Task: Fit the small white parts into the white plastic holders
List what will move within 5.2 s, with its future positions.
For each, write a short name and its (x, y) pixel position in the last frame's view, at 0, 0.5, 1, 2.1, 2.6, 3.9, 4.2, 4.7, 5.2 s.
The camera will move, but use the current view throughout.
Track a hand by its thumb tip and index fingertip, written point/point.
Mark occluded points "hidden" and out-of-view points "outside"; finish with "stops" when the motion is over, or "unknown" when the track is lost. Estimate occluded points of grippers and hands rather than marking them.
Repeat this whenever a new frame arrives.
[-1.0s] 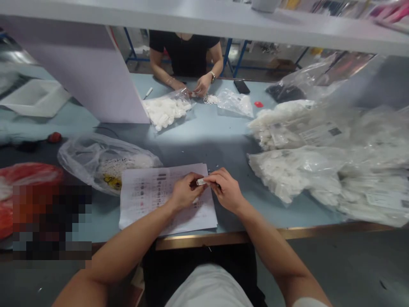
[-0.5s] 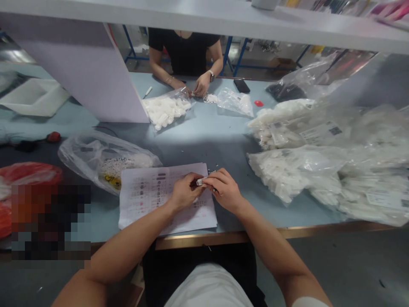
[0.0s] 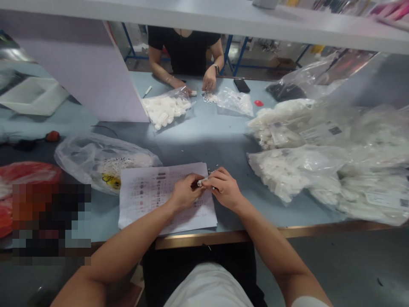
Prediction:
thin black hand tool: (214, 188) (214, 183) (216, 179) hidden (222, 178) (219, 180) (216, 182) (214, 182) (212, 178)
right hand: (208, 183)/(202, 187) (205, 188)/(207, 189) (206, 185)/(207, 180) (209, 181)/(205, 183) (218, 174)/(213, 173) (210, 177)/(204, 176) (205, 181)/(202, 182) (203, 183)/(201, 184) (203, 185)/(205, 181)

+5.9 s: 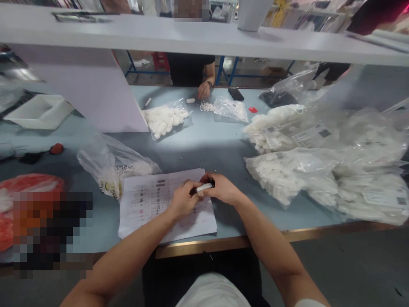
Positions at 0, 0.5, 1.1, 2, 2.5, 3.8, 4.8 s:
thin black hand tool: (210, 182) (210, 183) (208, 182) (218, 175) (216, 177) (220, 181) (220, 182)
left hand: (199, 193)/(201, 187) (200, 191)/(200, 187) (199, 189)/(198, 185) (199, 185)/(196, 180) (199, 185)/(196, 181) (199, 195)/(199, 187) (200, 188)/(197, 183)
right hand: (201, 193)/(201, 185) (200, 193)/(200, 184) (198, 191)/(199, 183) (216, 180)/(217, 171) (215, 178)/(215, 177) (222, 181)/(216, 180) (211, 179)/(209, 180)

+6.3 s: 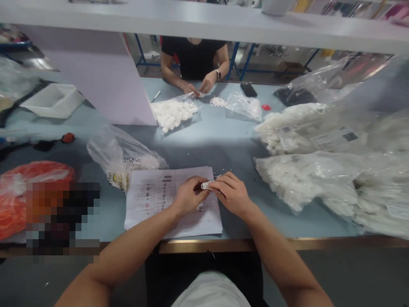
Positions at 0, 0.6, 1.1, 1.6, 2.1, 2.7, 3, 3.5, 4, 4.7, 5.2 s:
thin black hand tool: (220, 193) (220, 192) (220, 184) (238, 169) (234, 170) (237, 174) (228, 187) (223, 188) (224, 188) (221, 183) (221, 182)
right hand: (213, 187)/(209, 187) (212, 188)/(208, 192) (210, 190)/(212, 188) (237, 168)/(234, 168) (234, 169)/(233, 169) (230, 172)/(226, 170) (218, 182)/(212, 182) (212, 185)/(207, 186) (211, 186)/(207, 187) (210, 189)/(210, 184) (209, 187)/(211, 182)

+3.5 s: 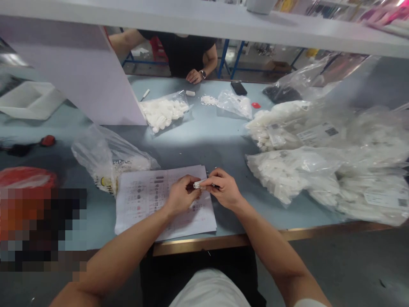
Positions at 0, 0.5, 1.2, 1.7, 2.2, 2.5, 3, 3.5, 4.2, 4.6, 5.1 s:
white plastic holder: (199, 184) (199, 185) (201, 186) (202, 185) (201, 183) (203, 185) (204, 187) (204, 188) (207, 194) (202, 192) (202, 193)
thin black hand tool: (216, 187) (216, 187) (214, 182) (214, 180) (231, 174) (228, 177) (230, 176) (228, 174) (226, 177) stops
left hand: (199, 189)/(199, 183) (198, 191)/(199, 183) (200, 191)/(200, 185) (202, 188)/(200, 184) (201, 188)/(197, 181) (201, 191)/(199, 184) (202, 192)/(201, 186) (202, 193)/(201, 187) (200, 199)/(205, 194) (196, 196)/(199, 192) (197, 198)/(200, 193)
right hand: (205, 184)/(200, 185) (204, 185)/(200, 186) (203, 188)/(203, 183) (202, 187)/(204, 182) (226, 176)/(226, 176) (227, 179)/(227, 181) (230, 178)/(228, 179) (224, 172)/(220, 172) (221, 174)/(218, 173) stops

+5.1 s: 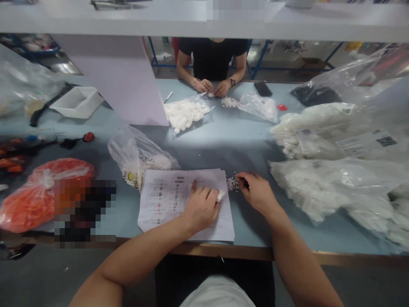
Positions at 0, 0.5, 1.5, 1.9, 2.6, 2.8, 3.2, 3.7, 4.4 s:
white plastic holder: (220, 196) (223, 197) (217, 184) stops
thin black hand tool: (245, 182) (246, 182) (237, 189) (236, 189) (250, 176) (248, 181) (245, 182) (247, 182) (238, 185)
left hand: (215, 201)/(218, 196) (217, 202)/(221, 199) (217, 188)/(214, 183) (216, 189)/(214, 184) (214, 186)/(212, 180) (215, 186)/(211, 179) (215, 187)/(213, 181) (216, 186)/(213, 181) (219, 188)/(215, 183)
right hand: (241, 181)/(236, 179) (242, 180)/(235, 177) (230, 185)/(224, 184) (230, 186)/(225, 187) (239, 177)/(237, 173) (245, 182)/(243, 183) (246, 184)/(244, 185) (239, 181)/(234, 179) (226, 187)/(226, 186)

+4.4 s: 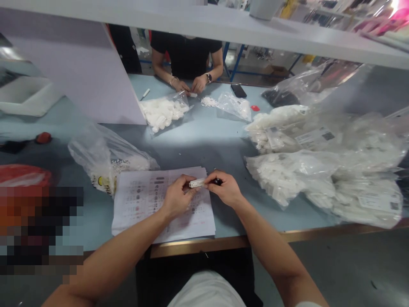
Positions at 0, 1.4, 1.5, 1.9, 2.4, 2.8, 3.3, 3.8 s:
thin black hand tool: (217, 182) (217, 168) (218, 169) (220, 175) (215, 184) (214, 185) stops
right hand: (206, 185)/(205, 184) (216, 168)/(215, 168) (217, 167)/(216, 167) (214, 176)/(211, 175) (209, 182)/(203, 180) stops

